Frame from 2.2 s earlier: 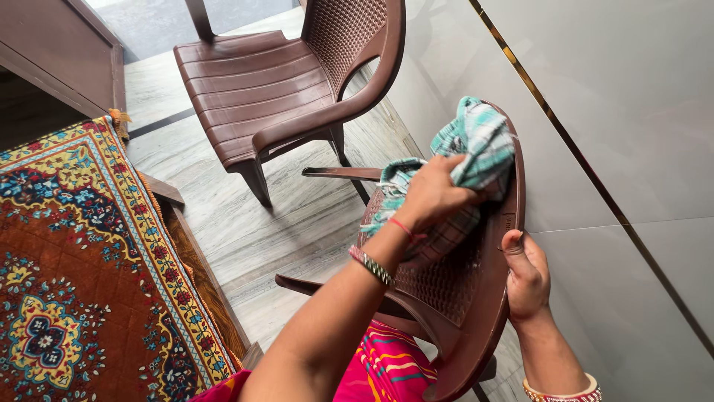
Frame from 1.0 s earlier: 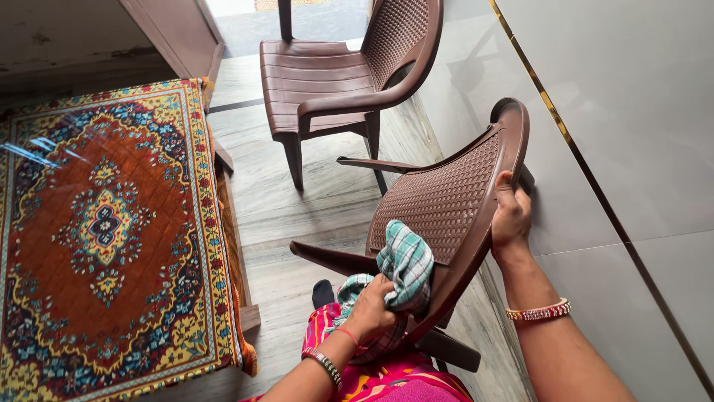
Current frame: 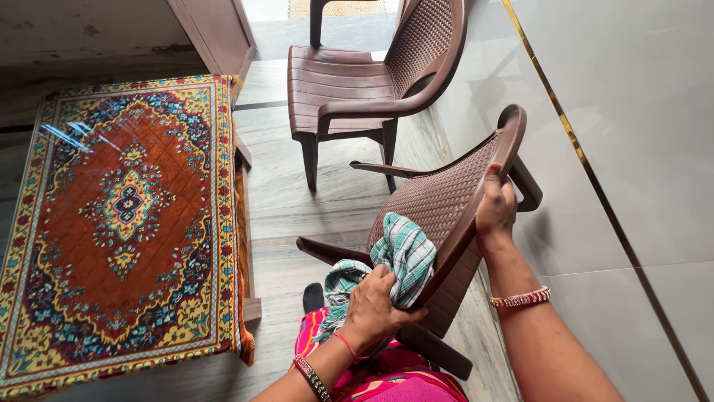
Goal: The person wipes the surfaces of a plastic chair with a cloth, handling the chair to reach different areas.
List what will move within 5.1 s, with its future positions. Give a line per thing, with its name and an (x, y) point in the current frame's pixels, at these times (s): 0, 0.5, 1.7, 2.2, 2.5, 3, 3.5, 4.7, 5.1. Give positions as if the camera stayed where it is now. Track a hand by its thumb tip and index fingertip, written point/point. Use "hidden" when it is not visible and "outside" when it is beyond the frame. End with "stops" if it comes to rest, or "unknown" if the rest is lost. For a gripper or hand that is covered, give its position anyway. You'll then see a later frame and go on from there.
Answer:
teal checked cloth: (393, 268) (386, 251) (337, 235) (355, 226) (319, 247) (288, 207) (304, 169) (353, 158) (354, 147)
brown plastic chair with white sticker: (441, 229) (432, 210) (402, 185) (397, 183) (392, 193) (382, 195) (381, 175) (413, 175) (409, 172)
left hand: (425, 314)/(395, 290) (414, 301)/(382, 282) (354, 256)/(351, 241) (362, 252)/(365, 240) (333, 256)/(327, 247) (296, 208)/(293, 211) (324, 170)/(298, 171) (376, 168)/(347, 166) (373, 155)/(355, 147)
right hand: (497, 160)/(486, 176) (462, 225)/(441, 219) (378, 249)/(385, 252) (375, 247)/(382, 251) (349, 256)/(364, 257) (329, 273)/(353, 266) (333, 243)/(353, 241) (369, 244)/(375, 247) (363, 237)/(371, 236)

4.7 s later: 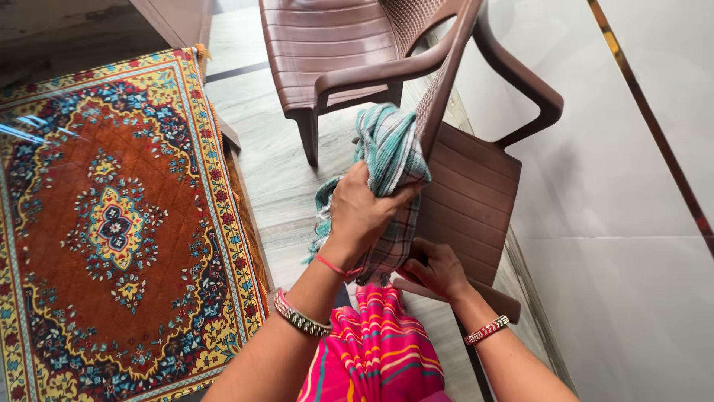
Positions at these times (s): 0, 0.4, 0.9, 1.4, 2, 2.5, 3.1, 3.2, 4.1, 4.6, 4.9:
teal checked cloth: (385, 173) (387, 161) (376, 152) (345, 179) (285, 214) (265, 212) (316, 149) (331, 138) (377, 266) stops
brown plastic chair with white sticker: (457, 179) (454, 178) (448, 169) (431, 165) (394, 182) (390, 185) (435, 206) (439, 207) (462, 221) (448, 215) (448, 214)
left hand: (419, 187)/(376, 181) (416, 174)/(385, 157) (408, 169)/(373, 156) (369, 197)/(348, 179) (307, 220)/(276, 219) (300, 216)/(270, 222) (343, 168)/(328, 157) (347, 161)/(339, 147) (380, 254)/(373, 249) (392, 271)/(362, 267) (383, 270)/(323, 265)
right hand: (405, 260)/(410, 259) (397, 254)/(404, 247) (388, 248)/(397, 241) (368, 261)/(381, 254) (341, 265)/(353, 264) (416, 319)/(429, 292) (388, 316)/(410, 302) (387, 310)/(405, 301) (494, 227)/(497, 228) (538, 197)/(559, 190) (548, 208)/(575, 196)

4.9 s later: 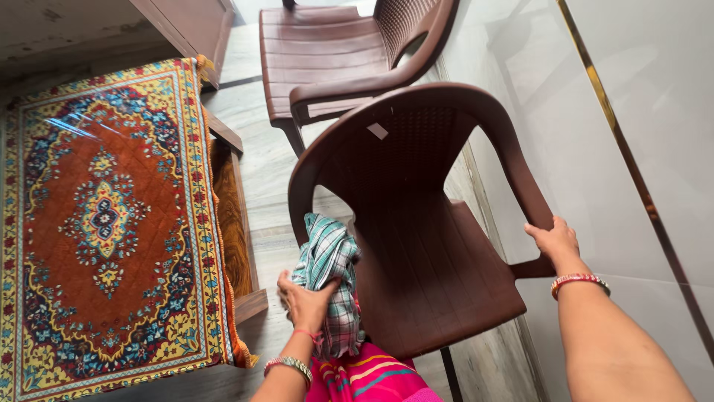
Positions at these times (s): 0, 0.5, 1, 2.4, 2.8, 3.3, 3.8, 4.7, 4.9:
teal checked cloth: (332, 274) (331, 269) (336, 254) (323, 238) (324, 228) (342, 204) (340, 204) (373, 213) (351, 217)
brown plastic chair with white sticker: (415, 229) (417, 223) (423, 236) (429, 240) (436, 227) (439, 219) (442, 232) (465, 271) (494, 272)
left hand: (339, 281)/(282, 272) (337, 276)/(292, 255) (336, 269)/(317, 239) (323, 250)/(305, 215) (328, 223)/(316, 209) (342, 210)/(326, 188) (340, 200)/(332, 179) (372, 214)/(366, 195) (352, 205)/(357, 192)
right hand: (527, 229)/(560, 218) (533, 242)/(561, 223) (537, 293)/(572, 281) (443, 290)/(477, 284) (484, 285)/(519, 281) (495, 306)/(533, 321) (482, 332)/(511, 352) (421, 356)/(464, 376) (402, 305)/(431, 308)

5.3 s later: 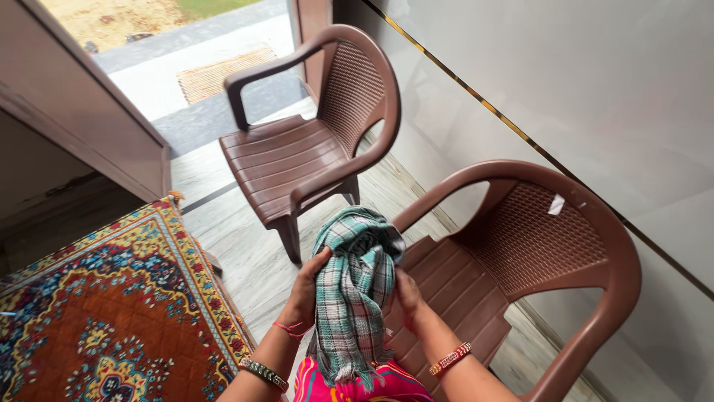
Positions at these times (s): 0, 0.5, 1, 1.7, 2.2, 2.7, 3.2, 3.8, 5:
teal checked cloth: (355, 285) (357, 273) (377, 273) (422, 287) (412, 294) (405, 292) (365, 250) (286, 213) (277, 181)
left hand: (326, 249)/(346, 251) (322, 277)/(330, 260) (362, 283)/(361, 255) (386, 267)/(395, 265) (376, 283)/(377, 274) (411, 299)/(403, 283) (365, 290)/(325, 231) (298, 244)/(292, 211) (283, 186)/(277, 182)
right hand: (390, 263)/(371, 263) (389, 243)/(387, 228) (404, 259)/(394, 242) (456, 257)/(435, 252) (446, 276)/(433, 260) (414, 317)/(421, 248) (388, 239)/(389, 230) (322, 204)/(307, 185) (350, 198)/(370, 205)

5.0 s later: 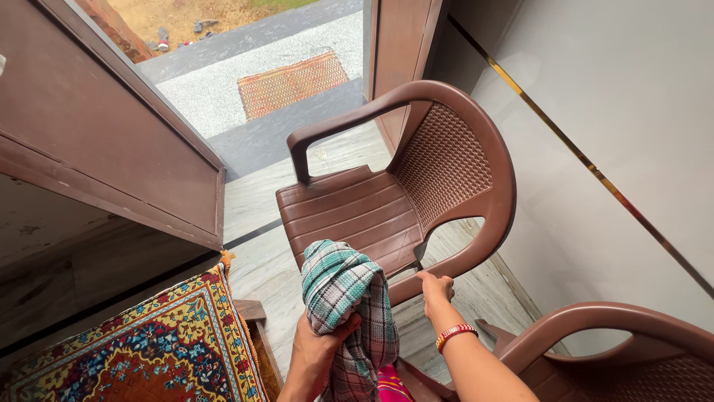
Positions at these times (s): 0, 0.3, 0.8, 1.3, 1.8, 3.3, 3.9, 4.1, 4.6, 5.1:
teal checked cloth: (348, 304) (349, 302) (331, 301) (318, 305) (318, 339) (376, 297) (440, 214) (503, 142) (510, 192) (512, 248)
brown plastic chair: (396, 199) (399, 192) (403, 205) (413, 219) (405, 216) stops
left hand: (358, 319)/(347, 299) (359, 320)/(344, 295) (341, 314)/(333, 297) (322, 324)/(317, 305) (318, 343)/(314, 324) (383, 308)/(380, 278) (415, 249)/(403, 231) (406, 242)/(403, 239) (397, 239)/(392, 239) (419, 245)/(418, 250)
right hand: (419, 273)/(442, 280) (422, 271)/(427, 275) (437, 281)/(438, 286) (466, 292)/(465, 298) (498, 315)/(498, 325) (373, 351)/(430, 251) (455, 211)/(472, 160) (504, 138)/(541, 93) (507, 193)/(544, 158) (514, 255)/(556, 245)

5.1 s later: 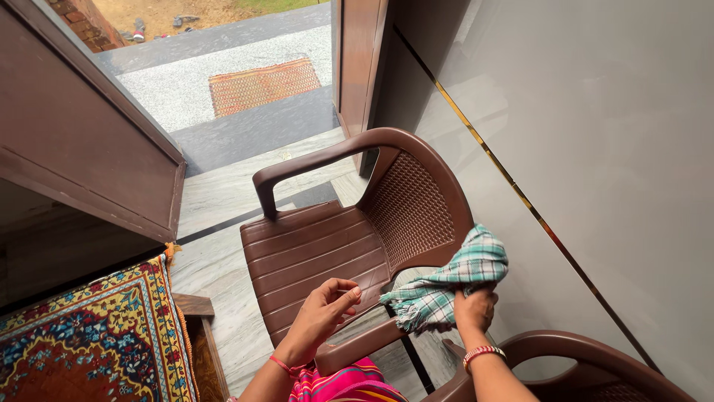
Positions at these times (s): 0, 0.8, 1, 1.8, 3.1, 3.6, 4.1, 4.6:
teal checked cloth: (455, 279) (458, 226) (454, 238) (390, 314) (362, 286) (450, 182) (453, 216) (453, 260)
left hand: (356, 290)/(357, 290) (343, 292)/(346, 295) (332, 294)/(335, 296) (286, 324)/(292, 325) (245, 383)/(257, 376) (321, 314)/(328, 312) (334, 285)/(338, 287) (332, 308)/(335, 309)
right hand: (456, 287)/(495, 280) (464, 234)/(478, 200) (458, 254)/(475, 220) (395, 319)/(429, 306) (370, 290)/(402, 267) (450, 195)/(483, 166) (455, 227)/(487, 201) (451, 274)/(497, 268)

